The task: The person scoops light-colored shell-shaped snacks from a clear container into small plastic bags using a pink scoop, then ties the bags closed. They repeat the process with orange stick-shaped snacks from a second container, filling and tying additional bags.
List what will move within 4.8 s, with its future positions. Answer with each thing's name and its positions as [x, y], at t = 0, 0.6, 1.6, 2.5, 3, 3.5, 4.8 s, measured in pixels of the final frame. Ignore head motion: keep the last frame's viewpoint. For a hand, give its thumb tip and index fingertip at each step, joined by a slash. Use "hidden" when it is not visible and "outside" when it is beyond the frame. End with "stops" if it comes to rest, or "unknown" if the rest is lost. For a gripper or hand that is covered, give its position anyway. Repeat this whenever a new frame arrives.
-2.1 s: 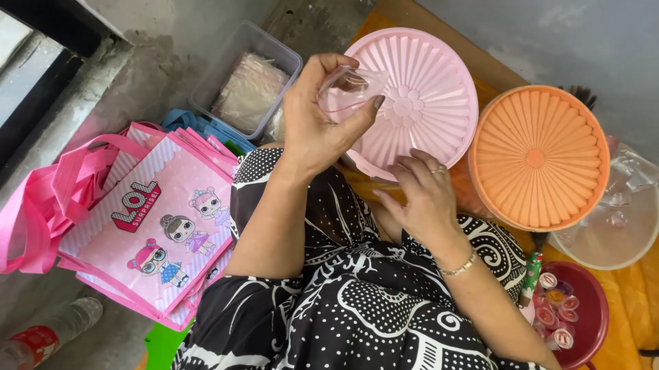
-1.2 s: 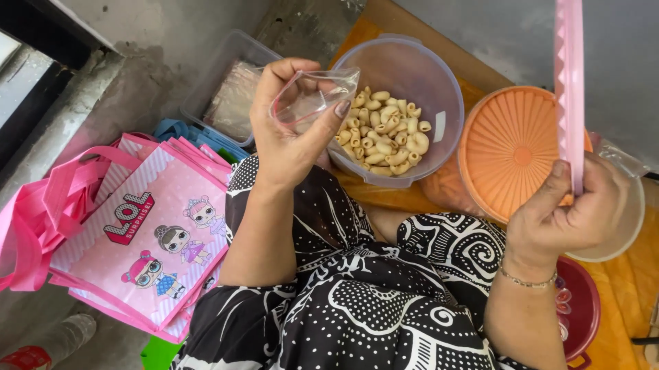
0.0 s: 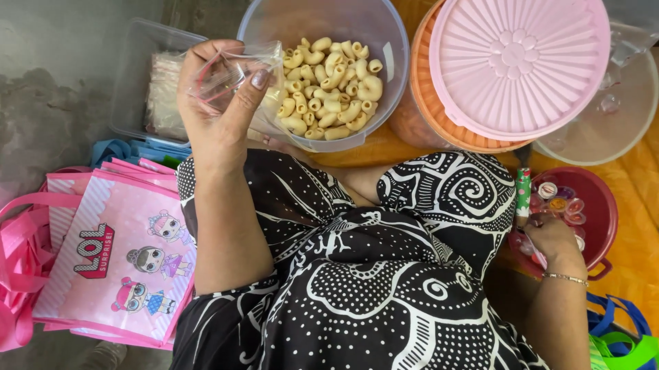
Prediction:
small clear zip bag: [239, 77] [218, 75] [251, 60] [185, 57] [160, 52] [299, 46] [305, 59]
pink plastic scoop: [535, 250] [595, 217] [376, 29] [319, 80] [303, 48] [308, 5] [286, 39]
left hand: [265, 74]/[237, 51] [247, 73]/[217, 49] [282, 60]/[232, 30] [210, 52]/[161, 27] [186, 45]/[132, 24] [326, 62]/[290, 16] [326, 68]/[300, 33]
right hand: [520, 220]/[529, 224] [608, 252]/[607, 247] [337, 42]/[344, 44] [315, 77]/[309, 85] [330, 40]/[315, 31] outside [298, 78]/[311, 32]

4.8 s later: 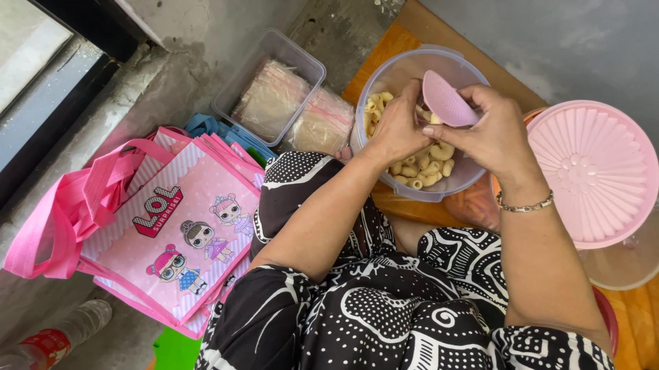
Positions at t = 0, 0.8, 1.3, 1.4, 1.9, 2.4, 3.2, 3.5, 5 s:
small clear zip bag: [427, 116] [437, 112] [428, 117] [429, 117] [451, 147] [467, 126] [449, 132] [431, 101] [409, 85]
pink plastic scoop: [451, 103] [489, 77] [449, 115] [446, 115] [463, 119] [478, 126] [469, 134] [493, 75] [456, 122]
left hand: [444, 129]/[431, 95] [445, 127]/[436, 85] [451, 127]/[432, 79] [449, 134]/[433, 78] [435, 107]/[406, 54] [419, 112]/[414, 66] [453, 170]/[454, 84] [432, 125]/[429, 90] [426, 104]/[404, 72]
right hand: [426, 130]/[451, 100] [464, 91]/[463, 91] [440, 132]/[441, 107] [438, 130]/[442, 126] [457, 138]/[465, 143] [492, 147]/[485, 144] [467, 145]/[466, 134] [464, 94]/[480, 83] [409, 120]/[414, 124]

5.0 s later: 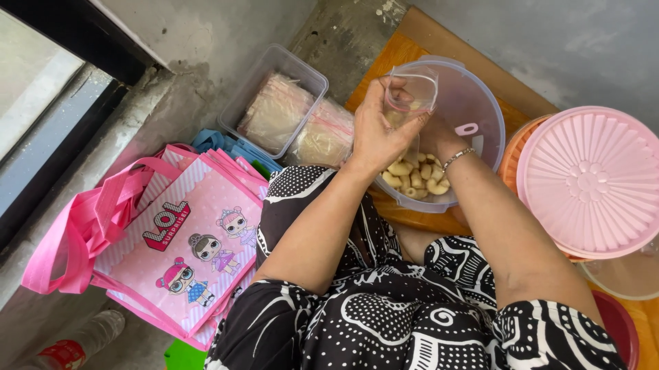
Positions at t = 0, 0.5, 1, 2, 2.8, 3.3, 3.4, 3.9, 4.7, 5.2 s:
small clear zip bag: [410, 98] [402, 98] [370, 88] [442, 124] [437, 116] [434, 113] [434, 113] [414, 109] [385, 100] [435, 118]
pink plastic scoop: [461, 129] [448, 129] [432, 127] [486, 96] [532, 125] [485, 122] [487, 124] [476, 123] [451, 123] [494, 101]
left hand: [428, 115]/[404, 84] [425, 110]/[393, 74] [393, 94]/[351, 56] [457, 140]/[436, 94] [449, 133]/[432, 79] [450, 123]/[429, 114] [450, 123]/[428, 116] [432, 112]/[405, 88] [399, 109]/[372, 74] [438, 134]/[429, 93]
right hand: [414, 128]/[419, 132] [394, 138]/[390, 124] [425, 125]/[418, 110] [513, 93]/[499, 75] [467, 113]/[462, 110] [438, 144]/[445, 129] [437, 144]/[443, 131] [427, 142]/[424, 137] [447, 116]/[442, 105] [505, 105]/[493, 88]

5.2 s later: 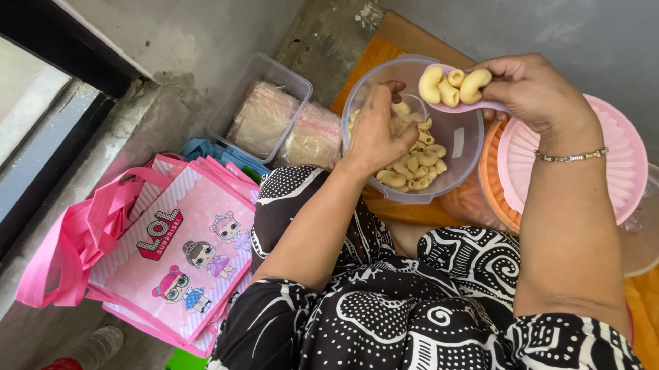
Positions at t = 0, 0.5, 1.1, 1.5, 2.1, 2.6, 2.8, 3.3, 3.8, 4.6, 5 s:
small clear zip bag: [408, 113] [417, 120] [416, 119] [417, 116] [416, 125] [419, 125] [420, 127] [437, 137] [430, 141] [425, 145] [425, 146]
pink plastic scoop: [461, 92] [442, 101] [447, 95] [482, 63] [424, 99] [432, 102] [437, 97] [481, 92] [478, 113] [462, 117] [457, 122]
left hand: [412, 128]/[400, 90] [417, 142]/[408, 93] [421, 134]/[411, 98] [422, 137]/[407, 101] [421, 140]/[412, 102] [424, 141]/[410, 89] [437, 145]/[411, 85] [439, 162]/[448, 120] [437, 154]/[444, 119] [434, 149]/[438, 129] [436, 153]/[440, 129]
right hand: [471, 96]/[459, 81] [468, 95]/[448, 90] [474, 100]/[471, 91] [449, 93]/[472, 63] [412, 133]/[422, 107] [421, 136]/[429, 116] [426, 129]/[433, 109] [465, 129]/[461, 103] [457, 129]/[461, 119] [450, 134]/[451, 123] [440, 149]/[442, 124]

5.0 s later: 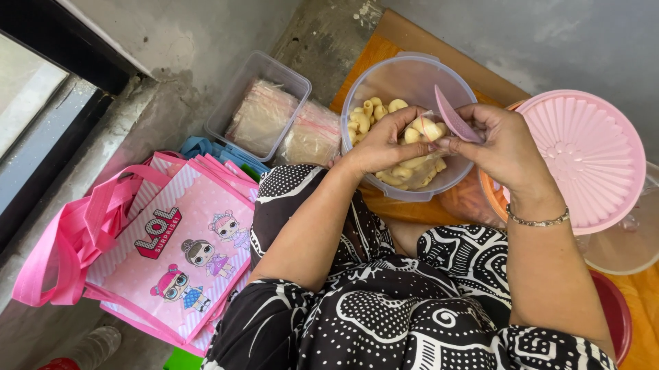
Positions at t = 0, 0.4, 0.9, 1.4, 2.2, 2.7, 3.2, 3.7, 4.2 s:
small clear zip bag: [424, 142] [424, 144] [418, 152] [420, 151] [421, 153] [443, 175] [464, 197] [462, 207] [404, 175]
pink plastic scoop: [456, 118] [458, 124] [457, 124] [463, 128] [461, 139] [509, 136] [541, 170] [564, 202] [515, 194]
left hand: [436, 149]/[440, 125] [436, 152]/[444, 121] [434, 153]/[443, 132] [428, 137]/[440, 134] [436, 148]/[443, 119] [455, 155]/[463, 132] [481, 166]/[499, 168] [465, 180]/[471, 176] [401, 138]/[403, 136]
right hand: [439, 144]/[441, 120] [439, 149]/[451, 132] [443, 146]/[445, 123] [445, 144]/[452, 135] [444, 145]/[453, 140] [479, 153]/[497, 152] [500, 179]/[504, 170] [554, 218]/[564, 195] [524, 204]/[525, 199]

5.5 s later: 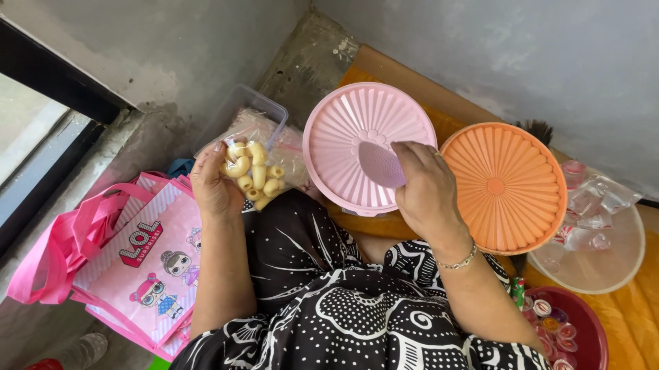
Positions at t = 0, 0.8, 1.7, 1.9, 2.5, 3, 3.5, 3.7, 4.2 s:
small clear zip bag: [252, 168] [300, 182] [447, 247] [465, 253] [518, 216] [511, 213] [512, 231] [508, 240] [503, 271]
pink plastic scoop: [384, 166] [423, 149] [395, 160] stops
left hand: [221, 144]/[227, 145] [275, 154]/[278, 151] [459, 230]/[471, 229] [487, 232]/[497, 230] [512, 201]/[520, 194] [501, 199]/[506, 196] [518, 218]/[519, 216] [522, 228]/[520, 230] [520, 250]/[516, 252]
right hand: [410, 174]/[392, 146] [428, 175]/[434, 141] [488, 247]/[479, 214] [499, 238]/[504, 227] [549, 211]/[556, 210] [536, 210]/[538, 209] [534, 219]/[537, 221] [532, 229]/[541, 222] [525, 258]/[530, 243]

